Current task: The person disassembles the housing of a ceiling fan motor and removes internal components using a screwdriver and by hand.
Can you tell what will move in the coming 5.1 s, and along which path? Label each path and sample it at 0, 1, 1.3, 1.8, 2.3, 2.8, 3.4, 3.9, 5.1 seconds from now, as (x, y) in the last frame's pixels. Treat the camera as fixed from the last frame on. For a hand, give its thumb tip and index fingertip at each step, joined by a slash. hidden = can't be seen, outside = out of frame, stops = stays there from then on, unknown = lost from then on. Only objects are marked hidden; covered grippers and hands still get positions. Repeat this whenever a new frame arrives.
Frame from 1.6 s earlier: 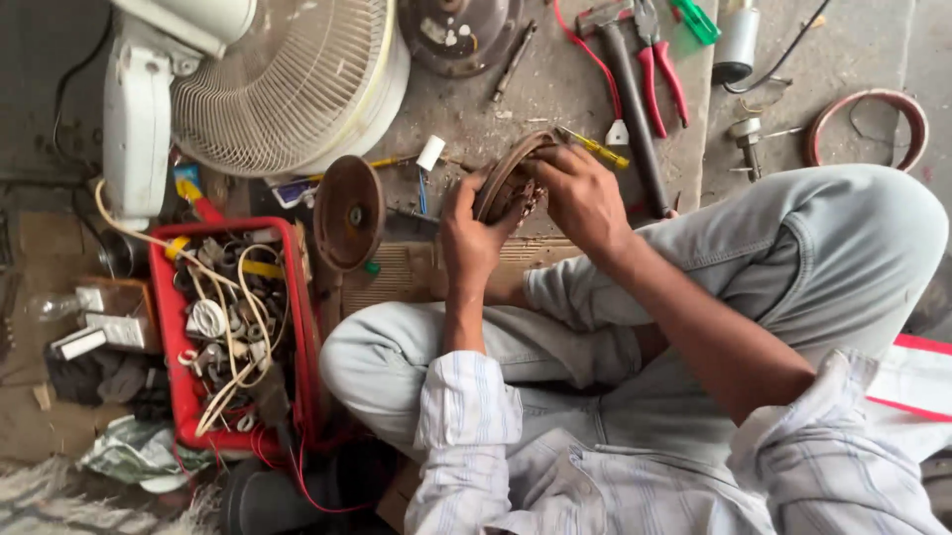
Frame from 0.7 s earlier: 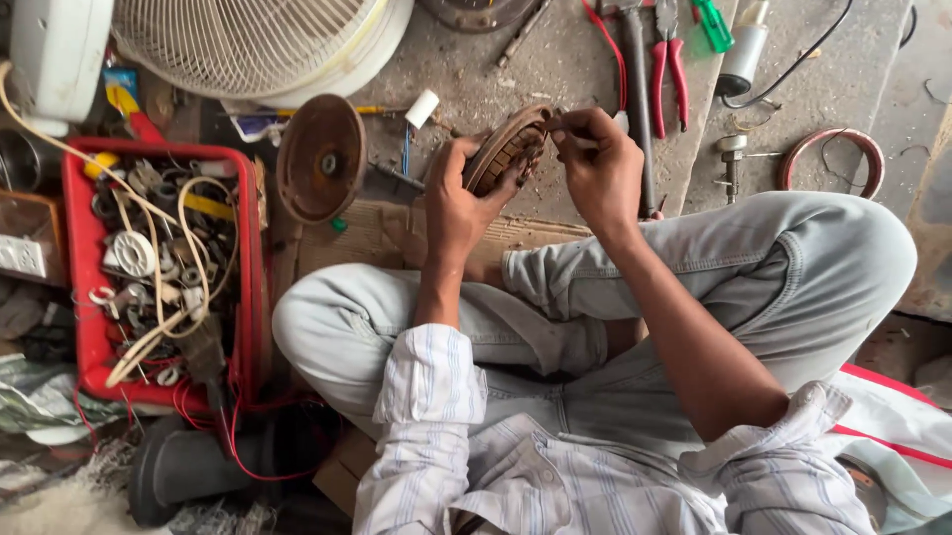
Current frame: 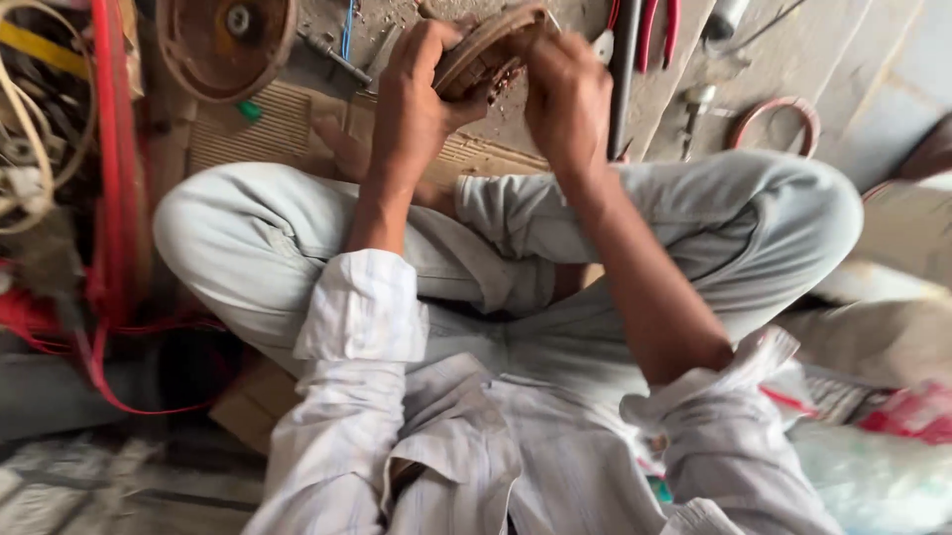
round brown motor housing with copper stator: (488, 53) (472, 68) (474, 63) (465, 64) (471, 13) (491, 64) (492, 66) (490, 55) (467, 63)
small brown piece of sandpaper: hidden hidden hidden hidden outside (568, 43) hidden hidden (838, 41)
left hand: (480, 93)/(453, 45) (483, 99)/(448, 44) (476, 101)/(444, 42) (464, 105)/(433, 55) (456, 59)/(411, 5) (488, 102)/(446, 51) (480, 101)/(459, 58) (479, 105)/(457, 54) (430, 26)/(417, 30)
right hand: (532, 72)/(500, 50) (509, 93)/(485, 87) (542, 64)/(532, 66) (511, 84)/(494, 77) outside (570, 50)/(571, 40) (534, 87)/(496, 68) (522, 97)/(504, 82) (863, 40)/(868, 37)

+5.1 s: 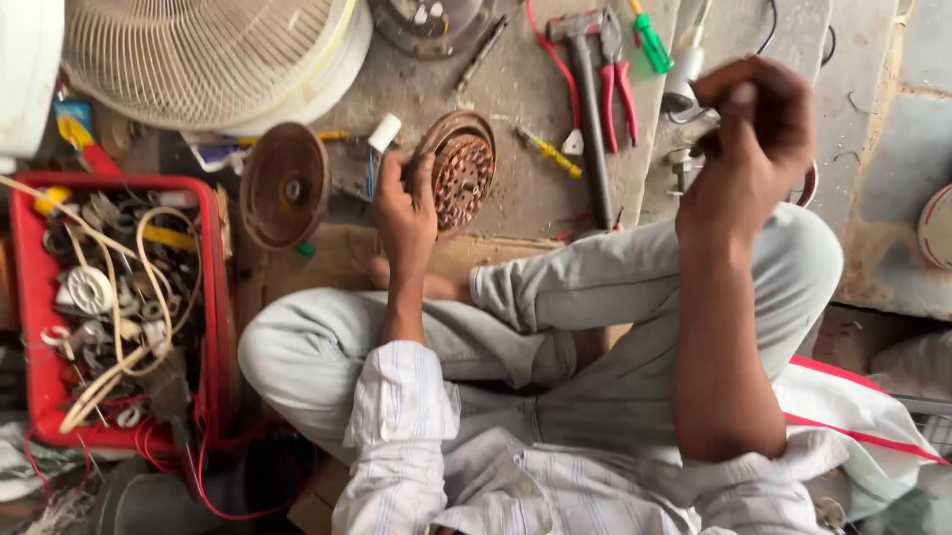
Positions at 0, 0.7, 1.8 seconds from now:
round brown motor housing with copper stator: (455, 174) (546, 44) (537, 34)
reddish metal rotor ring: (803, 181) (803, 181) (823, 125)
small brown piece of sandpaper: (720, 85) (667, 94) (847, 135)
left hand: (426, 157)/(420, 161) (491, 2)/(484, 10) (384, 117)/(372, 98)
right hand: (740, 78)/(741, 76) (697, 99)/(698, 81) (839, 138)/(859, 144)

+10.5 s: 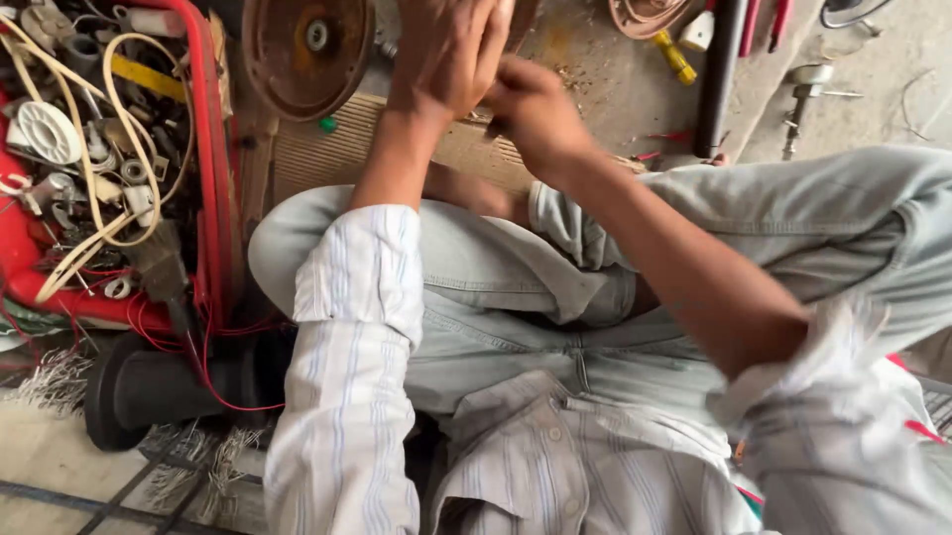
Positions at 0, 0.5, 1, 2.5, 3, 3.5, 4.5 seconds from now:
right hand: (487, 94)/(474, 87) (504, 69)/(496, 59) (515, 86)/(496, 73) (482, 71)/(474, 58) (481, 100)/(466, 88) (510, 87)/(488, 77) (491, 98)/(475, 87)

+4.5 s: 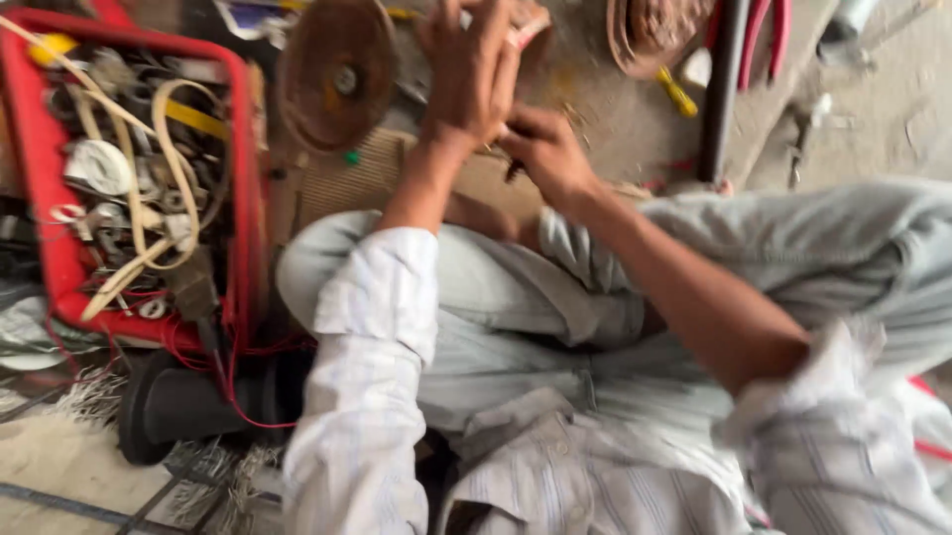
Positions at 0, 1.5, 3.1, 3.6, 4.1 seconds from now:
reddish metal rotor ring: (515, 52) hidden (519, 48) (497, 29) (496, 86)
small brown piece of sandpaper: (513, 160) (502, 124) hidden hidden hidden
right hand: (503, 132)/(487, 122) (502, 119)/(484, 98) (508, 108)/(491, 91) (505, 97)/(486, 84) (513, 151)/(494, 138)

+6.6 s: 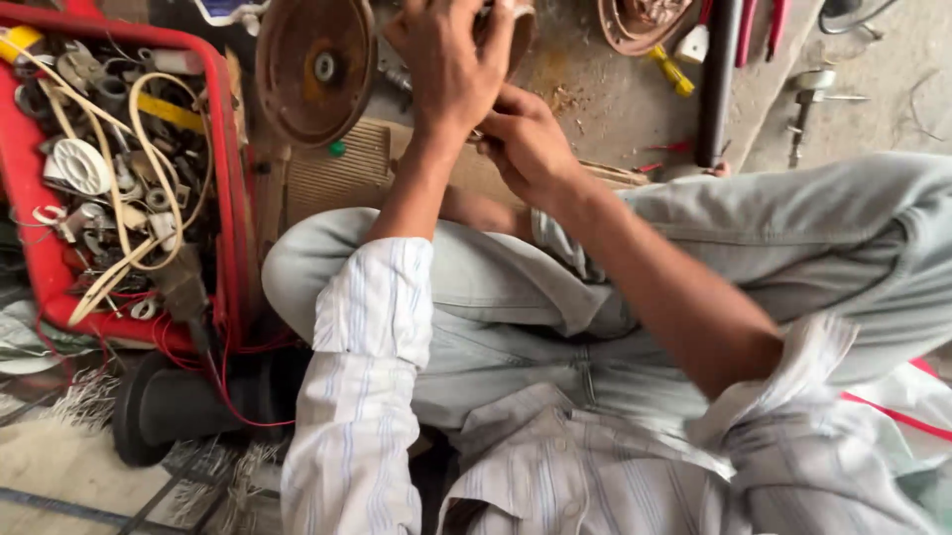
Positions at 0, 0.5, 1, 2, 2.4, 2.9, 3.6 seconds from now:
reddish metal rotor ring: (503, 42) hidden hidden (523, 53) (525, 68) (539, 46) (515, 54)
small brown piece of sandpaper: (482, 138) hidden hidden (512, 97) (519, 103) (502, 137) (567, 134)
right hand: (479, 128)/(467, 117) (492, 126)/(477, 115) (516, 122)/(489, 110) (519, 120)/(500, 111) (524, 128)/(502, 116) (499, 118)/(490, 112) (574, 136)/(563, 134)

